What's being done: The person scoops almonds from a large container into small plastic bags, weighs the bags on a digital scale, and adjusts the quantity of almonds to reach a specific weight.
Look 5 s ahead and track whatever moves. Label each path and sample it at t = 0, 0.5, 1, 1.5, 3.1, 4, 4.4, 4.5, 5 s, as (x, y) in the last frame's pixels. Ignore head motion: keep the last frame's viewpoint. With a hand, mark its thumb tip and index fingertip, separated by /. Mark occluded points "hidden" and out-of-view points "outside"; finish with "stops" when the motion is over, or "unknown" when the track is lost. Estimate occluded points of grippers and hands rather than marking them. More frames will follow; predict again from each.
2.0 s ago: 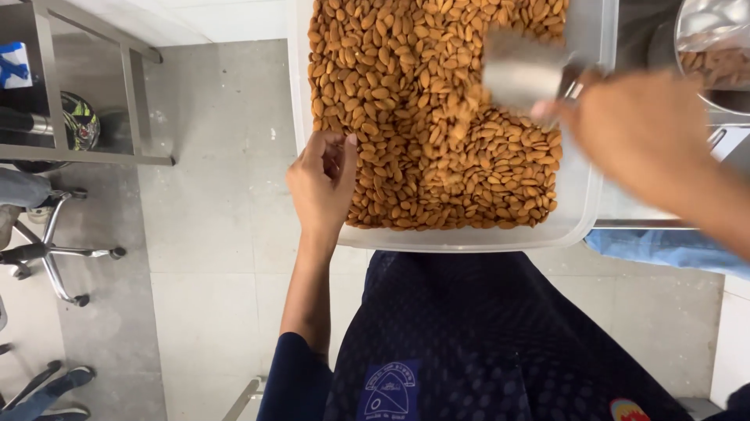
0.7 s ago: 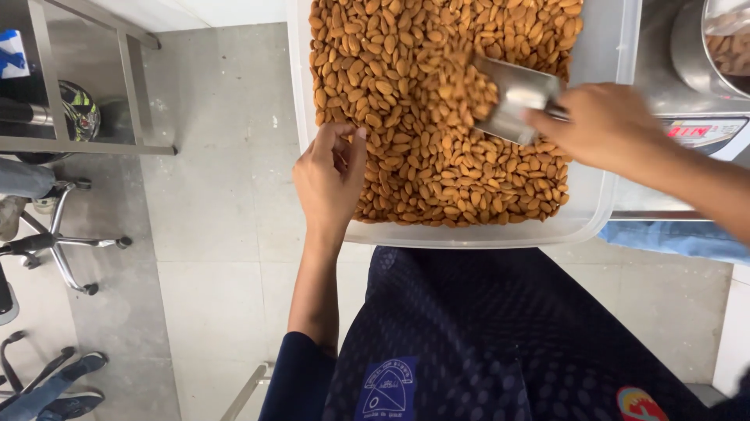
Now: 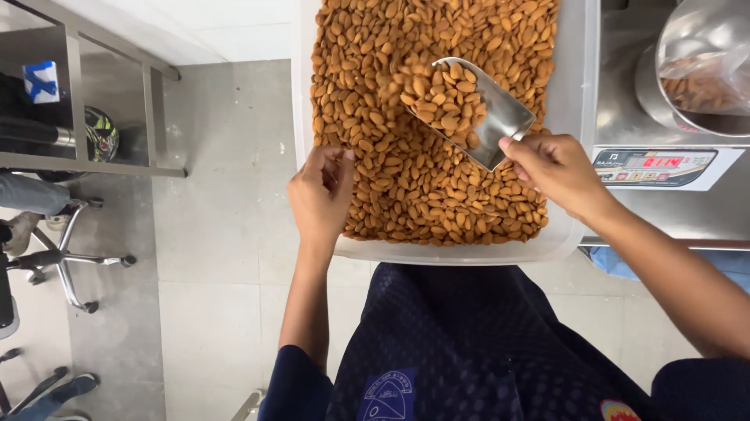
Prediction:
metal scoop: (471, 111) (500, 128) (579, 128) outside (680, 143) (451, 166) (448, 160) (443, 153) (468, 135)
left hand: (349, 153)/(340, 157) (367, 139)/(358, 142) (451, 105)/(440, 104) (685, 89)/(657, 81) (560, 52)/(548, 49) (344, 151)/(339, 145) (343, 149)/(336, 143) (341, 149)/(334, 141) (338, 149)/(332, 138)
right hand: (505, 145)/(511, 171) (541, 163)/(556, 200) (617, 177)/(622, 214) outside (722, 182)/outside (464, 178)/(499, 191) (470, 178)/(492, 194) (470, 174)/(493, 191) (509, 164)/(521, 191)

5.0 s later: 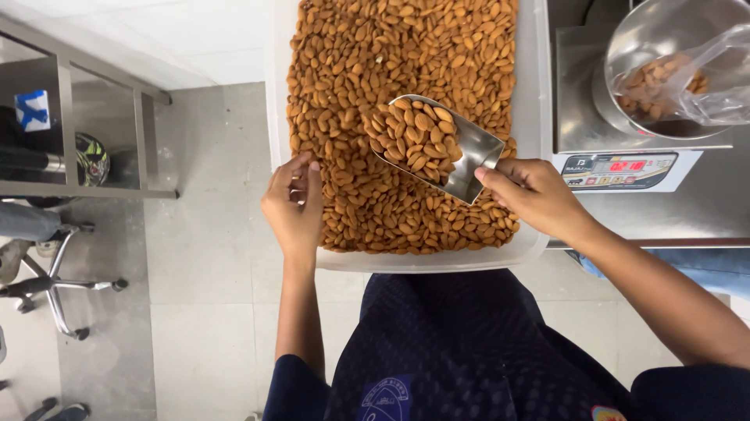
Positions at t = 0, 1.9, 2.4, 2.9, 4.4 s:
metal scoop: (441, 147) outside hidden hidden (430, 180)
clear plastic bag of almonds: (677, 87) (689, 104) (694, 92) (681, 94) (681, 94)
left hand: (315, 165)/(310, 154) (692, 91)/(666, 94) (684, 92)/(666, 90) (485, 151)/(459, 156) (351, 213)/(341, 224)
right hand: (480, 175)/(493, 200) outside unknown

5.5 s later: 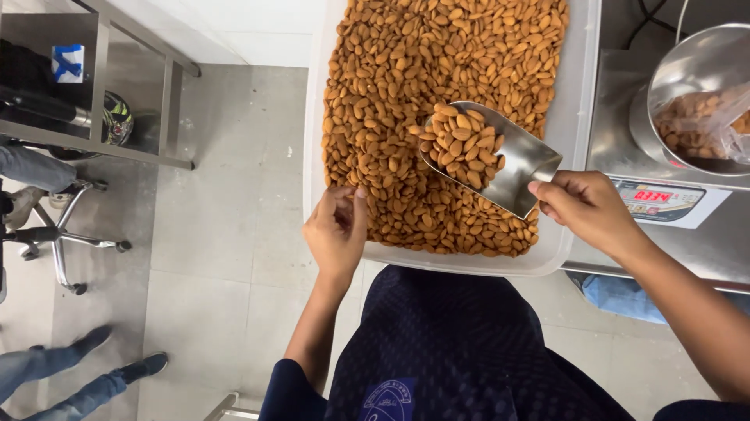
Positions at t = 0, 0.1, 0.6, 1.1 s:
metal scoop: (492, 157) (500, 157) (568, 174) outside
left hand: (361, 190)/(353, 194) (362, 189)/(354, 193) (417, 163)/(411, 161) (677, 147)/(642, 151)
right hand: (534, 187)/(546, 214) (541, 190)/(553, 217) (612, 216)/(621, 246) outside

